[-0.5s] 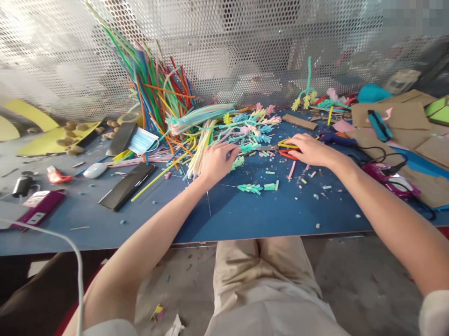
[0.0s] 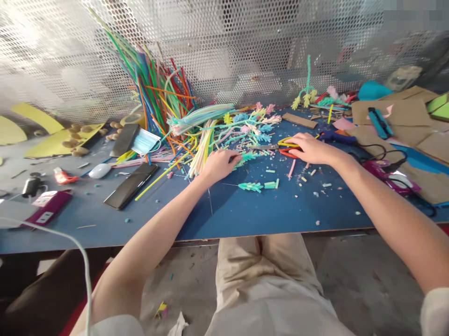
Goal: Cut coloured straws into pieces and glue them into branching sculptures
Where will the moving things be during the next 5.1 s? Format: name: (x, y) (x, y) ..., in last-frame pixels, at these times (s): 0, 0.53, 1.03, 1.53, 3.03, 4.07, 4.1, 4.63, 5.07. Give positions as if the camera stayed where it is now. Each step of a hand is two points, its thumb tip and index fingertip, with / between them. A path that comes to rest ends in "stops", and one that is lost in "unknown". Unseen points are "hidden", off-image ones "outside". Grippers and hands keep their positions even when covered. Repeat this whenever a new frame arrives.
blue hot glue gun: (332, 136) (332, 136) (332, 136) (332, 136) (315, 115) (289, 136) (288, 136) (304, 138) hidden
teal branching straw sculpture: (248, 157) (248, 157) (251, 158) (250, 158) (253, 150) (259, 150) (259, 150) (253, 148) (254, 147)
left hand: (240, 157)/(240, 160) (240, 157)/(241, 161) (242, 158)/(243, 161) (242, 158)/(243, 161) (244, 151)/(245, 153) (249, 154)/(249, 149) (249, 154)/(249, 149) (243, 150)/(242, 149) (243, 150)/(243, 149)
right hand: (289, 151)/(282, 144) (337, 171)/(325, 162) (348, 205)/(346, 205) (323, 194)/(323, 195) (294, 128)/(299, 132) (270, 146)/(279, 151) (270, 147)/(279, 151) (293, 151)/(296, 149) unknown

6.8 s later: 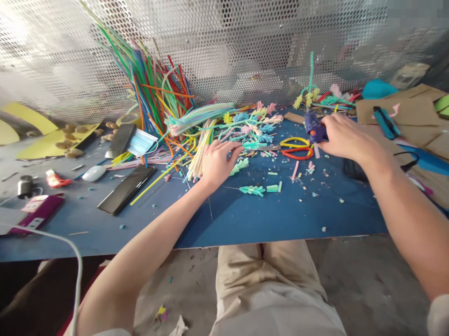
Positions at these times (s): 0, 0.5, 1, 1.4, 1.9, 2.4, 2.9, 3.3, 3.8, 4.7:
blue hot glue gun: (315, 128) (331, 141) stops
teal branching straw sculpture: (253, 146) (253, 145) (254, 148) (256, 150) (258, 152) (260, 151) (263, 153) (262, 152) (262, 152) (259, 146)
short green straw piece: (272, 173) (271, 173) (270, 174) (279, 148) (277, 147) (275, 151) (274, 150) (273, 150) (272, 151) hidden
left hand: (242, 149)/(241, 148) (243, 149)/(242, 149) (244, 150)/(243, 150) (245, 151)/(244, 152) (249, 155)/(247, 153) (249, 154)/(248, 153) (252, 155)/(251, 154) (252, 155)/(250, 153) (252, 155)/(251, 153) (248, 152)/(247, 148)
right hand: (311, 141)/(318, 128) (270, 178)/(274, 177) (272, 171)/(276, 174) (286, 149)/(281, 148) (285, 149)/(279, 144) (279, 154)/(278, 153) (277, 152)/(277, 152) (276, 154)/(276, 153) (276, 153)/(275, 155) (286, 146)/(279, 138)

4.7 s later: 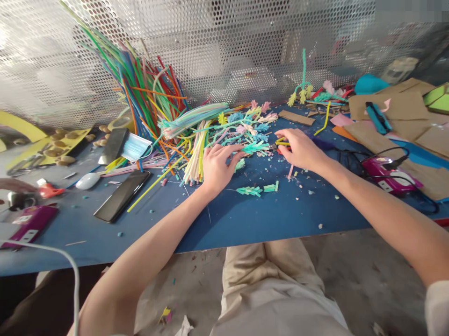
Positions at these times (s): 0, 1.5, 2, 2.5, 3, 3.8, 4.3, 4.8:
scissors with yellow and orange handles: (281, 144) (314, 119) (284, 145) (285, 146) (285, 145) (284, 136) (291, 151) (291, 151)
teal branching straw sculpture: (254, 147) (233, 130) (240, 137) (243, 139) (241, 141) (242, 137) (250, 142) (257, 145)
left hand: (243, 153)/(242, 149) (220, 143)/(219, 141) (226, 151)/(224, 147) (230, 153)/(227, 150) (231, 154)/(229, 150) (228, 148)/(226, 145) (239, 152)/(237, 148) (244, 154)/(242, 151)
right hand: (281, 146)/(274, 138) (286, 139)/(301, 145) (274, 152)/(289, 145) (274, 153)/(290, 145) (276, 151)/(289, 147) (280, 142)/(293, 145) (264, 155)/(261, 156) (266, 153)/(261, 158)

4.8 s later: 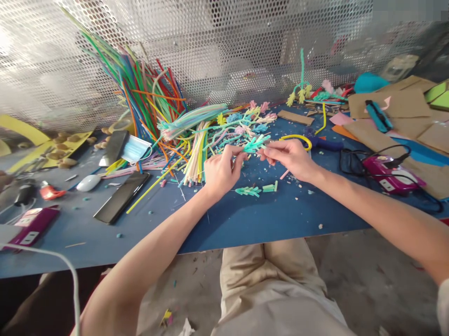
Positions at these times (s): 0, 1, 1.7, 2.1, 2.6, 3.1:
right hand: (264, 153)/(260, 157) (273, 150)/(272, 153) (273, 151)/(273, 152) (272, 151)/(272, 151) (272, 149)/(273, 150) (280, 145)/(286, 145)

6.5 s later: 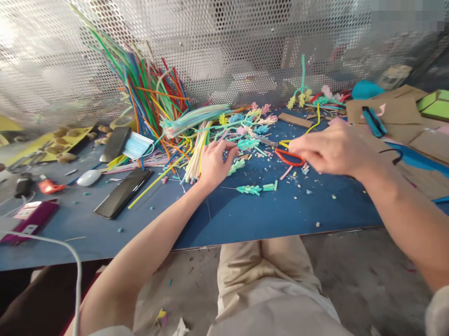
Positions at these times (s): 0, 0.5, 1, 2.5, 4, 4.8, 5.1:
teal branching straw sculpture: (247, 144) (248, 145) (247, 145) (248, 144) (255, 153) (250, 147) (248, 144)
left hand: (236, 149)/(235, 149) (237, 150)/(237, 150) (237, 150)/(237, 150) (237, 150)/(235, 149) (244, 157)/(243, 155) (238, 151)/(237, 151) (236, 149)/(235, 149)

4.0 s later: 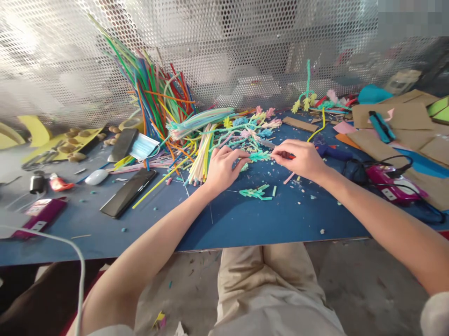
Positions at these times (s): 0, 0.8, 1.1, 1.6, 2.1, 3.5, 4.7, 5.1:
scissors with yellow and orange handles: (283, 152) (285, 152) (284, 151) (295, 128) (279, 151) (287, 137) (286, 143) (286, 143)
teal branching straw sculpture: (259, 156) (254, 150) (252, 147) (245, 140) (242, 138) (245, 139) (251, 146) (254, 153)
left hand: (248, 160)/(247, 158) (242, 154)/(241, 153) (240, 152)/(239, 152) (230, 144)/(231, 150) (228, 142)/(230, 147) (232, 147)/(232, 144) (238, 153)/(241, 149) (240, 158)/(244, 155)
right hand: (275, 155)/(273, 158) (288, 150)/(286, 148) (289, 158)/(287, 146) (285, 143)/(298, 141) (271, 165)/(286, 156) (282, 148)/(295, 147) (278, 179)/(276, 177) (279, 179)/(279, 176)

